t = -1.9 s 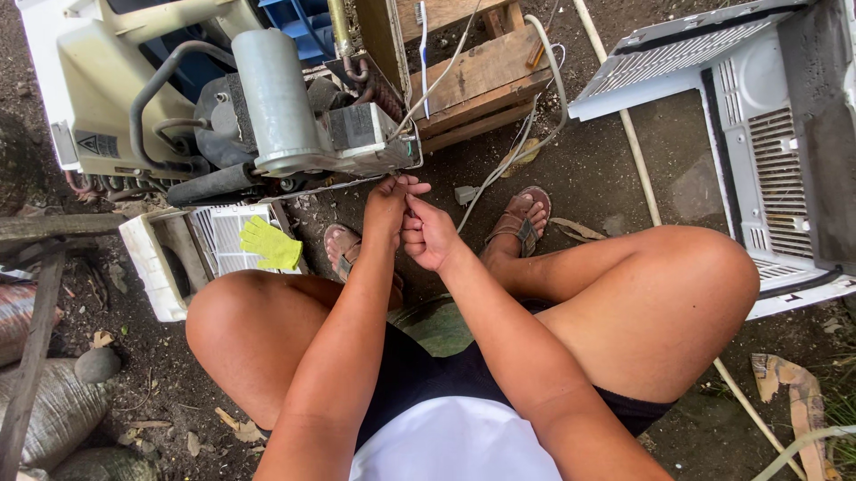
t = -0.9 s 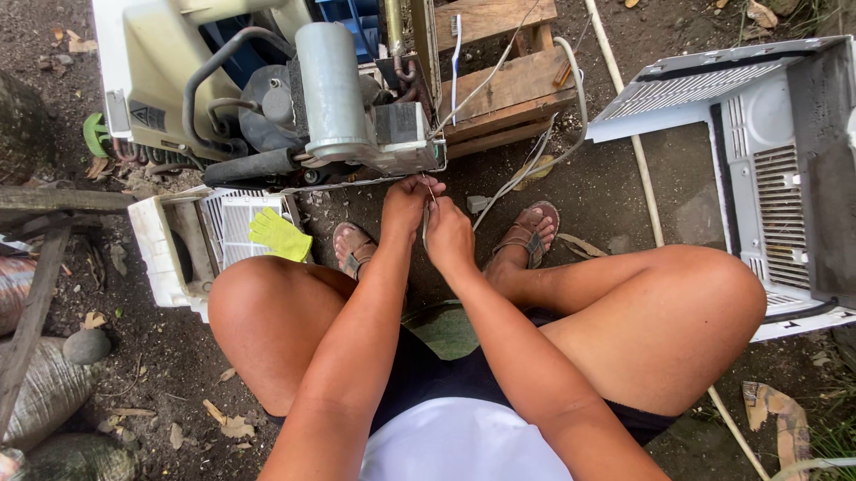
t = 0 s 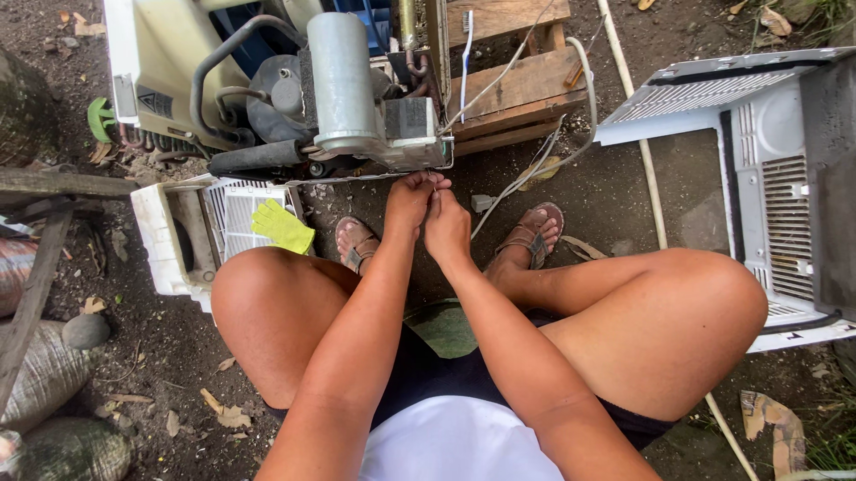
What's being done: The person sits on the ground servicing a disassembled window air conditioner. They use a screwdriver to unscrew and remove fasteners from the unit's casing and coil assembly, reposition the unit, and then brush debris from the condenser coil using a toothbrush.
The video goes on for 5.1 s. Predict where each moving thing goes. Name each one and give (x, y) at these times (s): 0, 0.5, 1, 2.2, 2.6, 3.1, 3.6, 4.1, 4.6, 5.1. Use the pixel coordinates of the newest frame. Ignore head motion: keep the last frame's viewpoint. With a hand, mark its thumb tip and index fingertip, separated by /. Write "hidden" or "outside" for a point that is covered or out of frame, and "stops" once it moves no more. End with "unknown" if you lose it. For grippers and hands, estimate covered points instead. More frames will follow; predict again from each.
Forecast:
red-handled screwdriver: (437, 195) hidden hidden (513, 190) (660, 240) (567, 133) (507, 141) (510, 155) (513, 166) (524, 109)
left hand: (436, 172)/(445, 173) (432, 173)/(444, 174) (434, 167)/(445, 168) (486, 209)/(481, 193) (425, 236)/(425, 203) (383, 88)/(360, 48) (362, 85)/(351, 65) (362, 92)/(349, 70) (375, 91)/(363, 71) (460, 116)/(436, 93)
right hand: (436, 193)/(434, 195) (433, 184)/(426, 194) (433, 182)/(421, 188) (493, 185)/(491, 152) (639, 255)/(630, 212) (573, 153)/(569, 129) (510, 151)/(492, 139) (534, 155)/(527, 146) (502, 170)/(500, 161) (519, 111)/(516, 92)

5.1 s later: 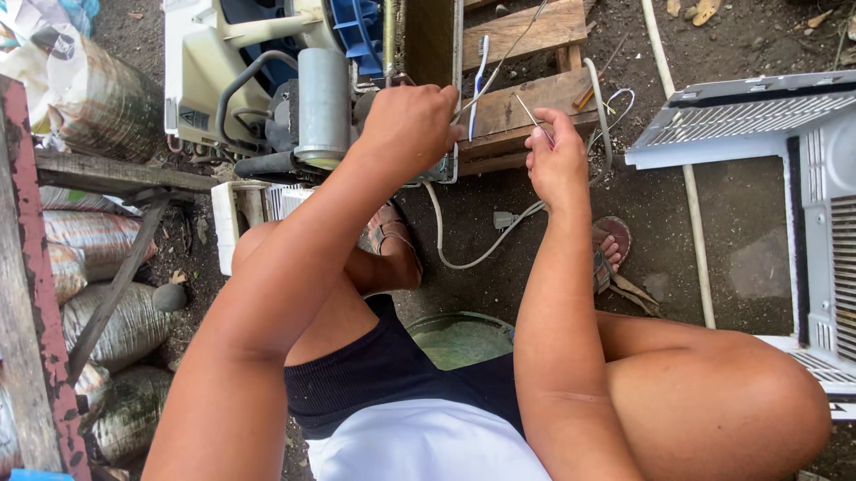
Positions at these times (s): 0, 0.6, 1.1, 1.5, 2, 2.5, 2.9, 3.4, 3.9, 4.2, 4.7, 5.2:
red-handled screwdriver: (540, 128) (534, 132) (530, 140) (525, 139) (553, 116) (384, 168) (138, 99) hidden hidden hidden hidden hidden
blue and white toothbrush: (477, 87) (477, 87) (477, 87) (477, 87) (477, 87) (477, 87) (477, 87) (480, 81) (484, 73) (74, 98) (280, 253) (299, 272)
thin sensor wire with white clip: (502, 61) (427, 39) (407, 41) (429, 22) stops
left hand: (462, 134)/(439, 112) (427, 92)/(422, 73) (406, 83)/(402, 66) (430, 94)/(413, 52) (377, 117)/(375, 94) (344, 142)/(379, 142) (126, 120)/(185, 136) (160, 131)/(204, 153) (245, 79)/(276, 77) (103, 111)/(135, 79) (284, 241)/(288, 247) (288, 248)/(277, 248)
right hand: (533, 130)/(533, 112) (531, 136)/(528, 118) (528, 142)/(524, 126) (522, 144)/(519, 127) (544, 107)/(553, 92) (393, 198)/(387, 170) (525, 89)/(526, 83) (473, 68)/(477, 83) (490, 41)/(490, 60) (301, 154)/(286, 130) (353, 208)/(344, 180) (507, 126)/(486, 119)

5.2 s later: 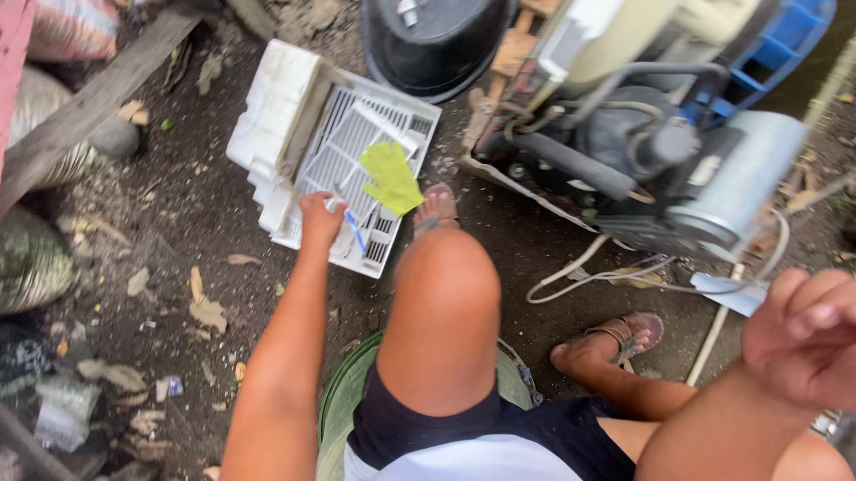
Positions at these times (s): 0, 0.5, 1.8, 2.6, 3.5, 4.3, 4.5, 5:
blue and white toothbrush: (352, 226) hidden hidden (437, 314) hidden hidden hidden hidden
amber-handled screwdriver: hidden hidden hidden hidden (338, 208) (349, 195) stops
grey power cord with plug: (615, 277) (615, 277) (681, 304) (755, 269) (692, 320) (614, 403) (581, 315) (343, 267)
left hand: (351, 193)/(333, 183) (541, 245)/(529, 239) (585, 317)/(578, 286) (755, 340)/(768, 305) (346, 206)/(332, 190) (612, 429)/(664, 351) (592, 274)/(601, 242) (380, 82)/(438, 73)
right hand: outside/(839, 317) (855, 261)/(827, 258) (759, 242)/(786, 231) (752, 346)/(765, 305) (812, 373)/(836, 357) outside/(712, 448) (803, 478)/outside outside

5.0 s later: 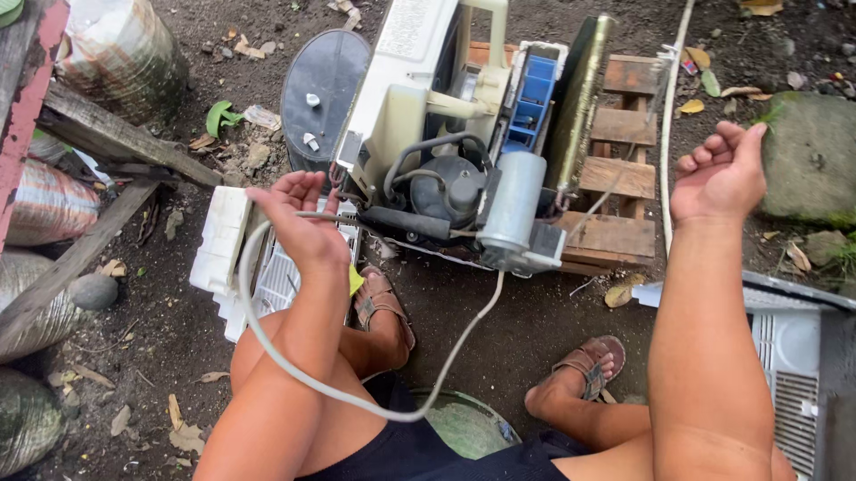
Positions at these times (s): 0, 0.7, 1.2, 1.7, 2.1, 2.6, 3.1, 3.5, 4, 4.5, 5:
window air conditioner unit: (468, 127) (477, 107) (477, 105) (558, 109) (581, 118) (570, 135) (571, 134) (574, 131) (562, 120) (542, 97) (537, 106)
grey power cord with plug: (274, 350) (304, 279) (296, 283) (338, 221) (350, 212) (407, 384) (449, 371) (398, 377) (375, 349) (348, 312) (329, 305)
left hand: (248, 195)/(298, 178) (334, 171)/(336, 157) (319, 167)/(335, 160) (382, 48)/(405, 63) (386, 26)/(416, 22) (431, 279)/(444, 281) (486, 293)/(491, 298) (455, 282)/(456, 293) (457, 239)/(455, 254) (406, 180)/(406, 196) (388, 191)/(381, 201)
right hand: (771, 127)/(728, 130) outside/(587, 25) outside/(599, 31) (796, 124)/(713, 127) (802, 162)/(739, 159) (810, 138)/(744, 129) (797, 153)/(746, 130) (799, 149)/(736, 126) (732, 135)/(741, 135) (679, 153)/(686, 161) (686, 176)/(676, 173)

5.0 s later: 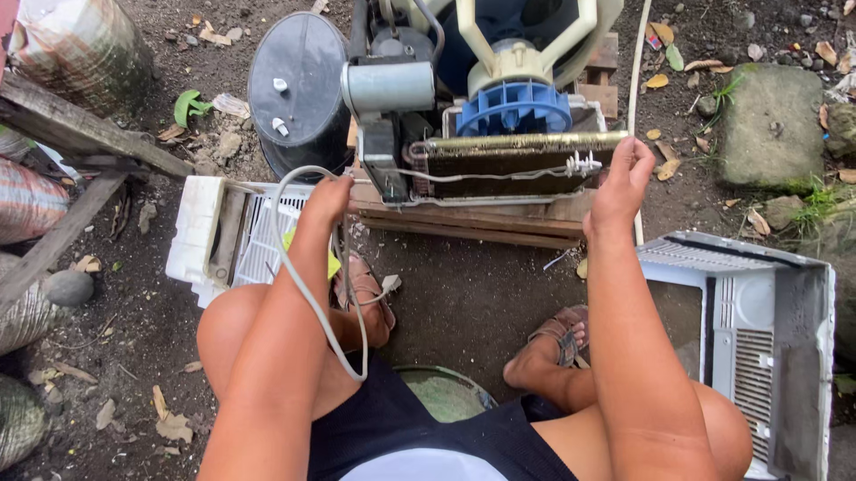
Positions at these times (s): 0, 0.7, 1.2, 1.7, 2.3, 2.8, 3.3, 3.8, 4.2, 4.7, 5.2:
window air conditioner unit: (488, 77) (493, 151) stops
grey power cord with plug: (305, 287) (320, 353) (454, 347) stops
thin sensor wire with white clip: (528, 175) (527, 186) (502, 228) (498, 228) (504, 207) (496, 211) (490, 210) (494, 225) (495, 227) (489, 236) (497, 234)
left hand: (355, 171)/(350, 182) (372, 254)/(368, 213) (410, 195)/(409, 200) (411, 187)/(402, 183) (415, 199)/(404, 190) (423, 201)/(419, 199) (417, 202)/(416, 199) (462, 214)/(457, 210) (462, 215)/(457, 214) (471, 223)/(469, 222) (486, 233)/(486, 228)
right hand: (633, 141)/(627, 141) (574, 184)/(582, 163) (540, 238)/(535, 230) (531, 237)/(533, 222) (543, 209)/(546, 194) (530, 221)/(531, 206) (503, 210)/(518, 206) (501, 221)/(513, 218) (529, 219)/(526, 213) (512, 220)/(515, 227) (521, 238)/(518, 229)

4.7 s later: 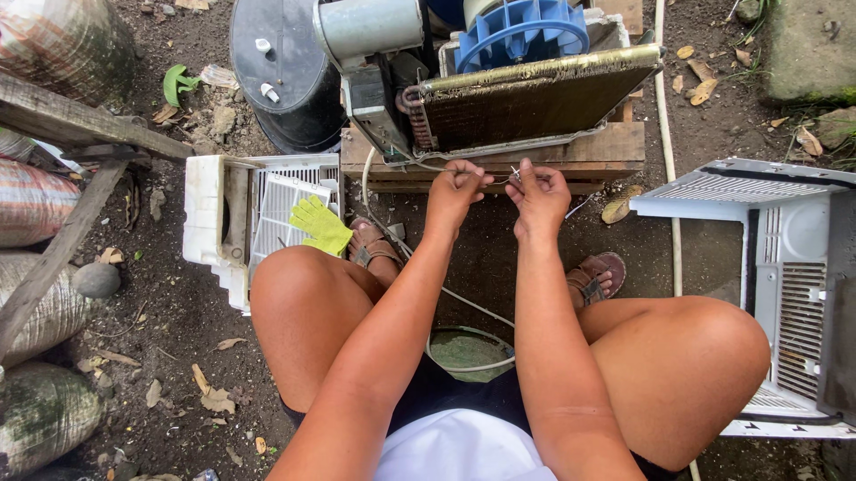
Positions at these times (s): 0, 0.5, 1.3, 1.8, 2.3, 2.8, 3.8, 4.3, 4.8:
thin sensor wire with white clip: (502, 180) (511, 178) (515, 181) (520, 181) (517, 189) (517, 188) (510, 185) (501, 165) (489, 161)
left hand: (481, 169)/(479, 169) (499, 178)/(499, 174) (519, 179)/(509, 194) (518, 178)/(513, 191) (516, 182)/(503, 198) (513, 180)/(500, 199) (508, 176)/(498, 195) (473, 161)/(466, 160) (459, 157)/(455, 161)
right hand: (526, 161)/(531, 168) (538, 179)/(534, 170) (525, 186)/(533, 168) (531, 188)/(531, 170) (526, 198)/(530, 176) (527, 197)/(533, 184) (517, 192)/(515, 175) (511, 168)/(514, 152) (499, 163)/(502, 147)

